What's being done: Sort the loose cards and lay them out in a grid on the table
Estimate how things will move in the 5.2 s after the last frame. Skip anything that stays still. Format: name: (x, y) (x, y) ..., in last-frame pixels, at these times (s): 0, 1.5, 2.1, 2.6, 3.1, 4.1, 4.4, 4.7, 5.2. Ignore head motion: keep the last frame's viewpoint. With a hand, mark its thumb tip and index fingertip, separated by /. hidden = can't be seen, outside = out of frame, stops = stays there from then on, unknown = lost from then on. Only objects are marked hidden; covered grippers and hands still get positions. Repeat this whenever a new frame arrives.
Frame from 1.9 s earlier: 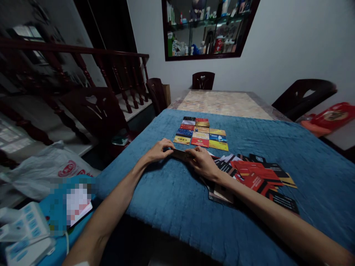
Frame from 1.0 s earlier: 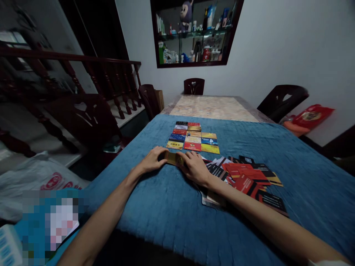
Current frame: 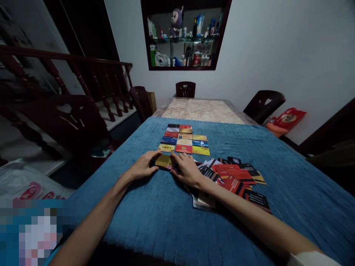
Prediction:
gold card: (164, 161) (206, 126) (203, 130) (202, 131) (201, 131) (204, 130) stops
left hand: (157, 167)/(163, 155) (199, 131)/(198, 128) (197, 133)/(197, 131) (195, 133)/(196, 131) (194, 133)/(195, 132) (208, 145)/(212, 142) (221, 164)/(227, 161) (236, 193)/(236, 184) (235, 199)/(234, 190)
right hand: (172, 170)/(170, 155) (209, 131)/(207, 124) (206, 133)/(205, 129) (204, 134)/(203, 131) (203, 134)/(203, 132) (214, 140)/(210, 137) (228, 155)/(222, 153) (242, 177)/(229, 171) (252, 192)/(228, 179)

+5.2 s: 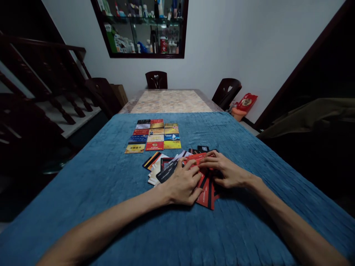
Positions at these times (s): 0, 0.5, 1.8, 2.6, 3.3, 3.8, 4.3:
red card: (196, 160) (197, 159) (199, 163) (198, 164) (196, 163) (196, 159) (174, 150)
left hand: (202, 190)/(202, 181) (205, 195)/(202, 180) (191, 163)/(195, 163) (187, 163)/(193, 161) (186, 160)/(193, 158) (187, 163)/(193, 151) (168, 157)/(173, 144)
right hand: (216, 178)/(196, 171) (213, 178)/(197, 175) (207, 161)/(202, 161) (207, 164)/(200, 159) (204, 167)/(198, 154) (203, 166)/(198, 151) (183, 157)/(177, 143)

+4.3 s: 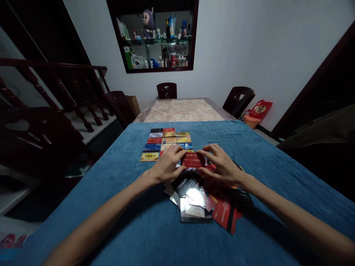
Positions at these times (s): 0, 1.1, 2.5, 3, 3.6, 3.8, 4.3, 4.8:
red card: (192, 160) (155, 139) (154, 140) stops
card with orange and black stripes: (168, 169) (168, 169) (168, 169) (168, 169) (168, 169) (168, 168) (165, 171) (154, 180)
left hand: (184, 167)/(189, 154) (150, 142)/(153, 139) (149, 142)/(153, 142) (152, 139)/(157, 139) (167, 163)/(163, 167) (170, 171)/(162, 176) (169, 177)/(165, 169) (159, 176)/(157, 172)
right hand: (200, 167)/(194, 152) (161, 141)/(159, 140) (163, 142)/(161, 142) (172, 147)/(168, 146) (176, 168)/(177, 166) (176, 170)/(177, 167) (172, 173)/(168, 165) (177, 174)/(174, 169)

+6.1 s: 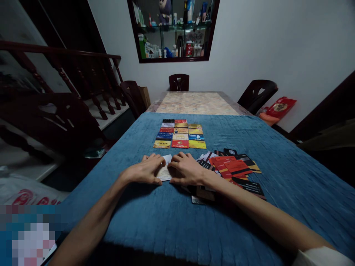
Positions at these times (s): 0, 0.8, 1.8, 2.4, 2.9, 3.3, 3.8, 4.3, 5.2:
black card with gold lettering: (165, 163) (162, 167) (165, 158) (164, 159) (164, 160) (164, 158) (165, 159) (165, 158) (173, 149)
left hand: (160, 183)/(162, 169) (152, 179)/(157, 171) (160, 160)/(158, 167) (158, 163)/(156, 166) (156, 164)/(154, 167) (157, 162)/(154, 166) (158, 162)/(156, 165) (159, 162)/(160, 162) (164, 152)/(167, 147)
right hand: (170, 184)/(169, 168) (168, 179)/(168, 173) (174, 160)/(170, 158) (175, 160)/(169, 156) (178, 163)/(169, 154) (179, 163)/(169, 151) (177, 164)/(170, 153) (178, 160)/(171, 152) (184, 152)/(177, 143)

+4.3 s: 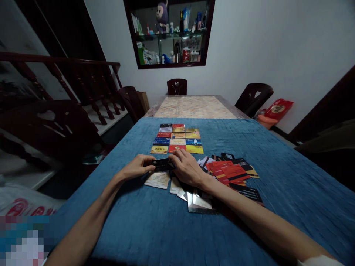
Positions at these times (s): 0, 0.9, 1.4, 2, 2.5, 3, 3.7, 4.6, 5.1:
black card with gold lettering: (162, 165) (170, 155) (185, 145) (209, 142) (215, 148) stops
left hand: (155, 169)/(157, 168) (160, 158)/(163, 153) (174, 151)/(177, 139) (199, 149)/(203, 140) (206, 151)/(207, 145) (206, 151)/(207, 148) (206, 151)/(206, 149) (192, 150)/(195, 148) (194, 174)/(194, 168)
right hand: (175, 166)/(168, 158) (180, 158)/(174, 149) (193, 150)/(187, 139) (216, 148)/(210, 138) (222, 153)/(216, 145) (221, 151)/(215, 146) (219, 150)/(214, 146) (213, 145)/(208, 142) (202, 158)/(197, 157)

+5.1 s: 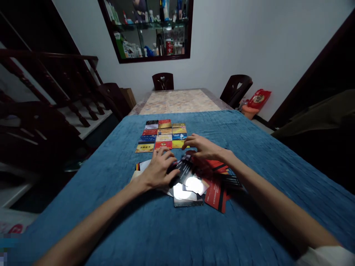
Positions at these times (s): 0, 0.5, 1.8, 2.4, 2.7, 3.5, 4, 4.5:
black card with rows of text: (182, 170) (184, 177) (184, 165) (183, 165) (183, 165) (174, 150) (160, 130) (151, 121)
left hand: (179, 170)/(179, 164) (188, 188)/(185, 175) (173, 172)/(181, 159) (172, 172)/(180, 159) (172, 172)/(181, 158) (165, 158)/(171, 143) (151, 137)/(157, 125) (144, 126)/(148, 119)
right hand: (187, 153)/(182, 152) (193, 180)/(183, 171) (194, 164)/(187, 159) (192, 171)/(183, 157) (193, 169)/(184, 155) (184, 155)/(176, 141) (168, 135)/(163, 125) (158, 125)/(154, 117)

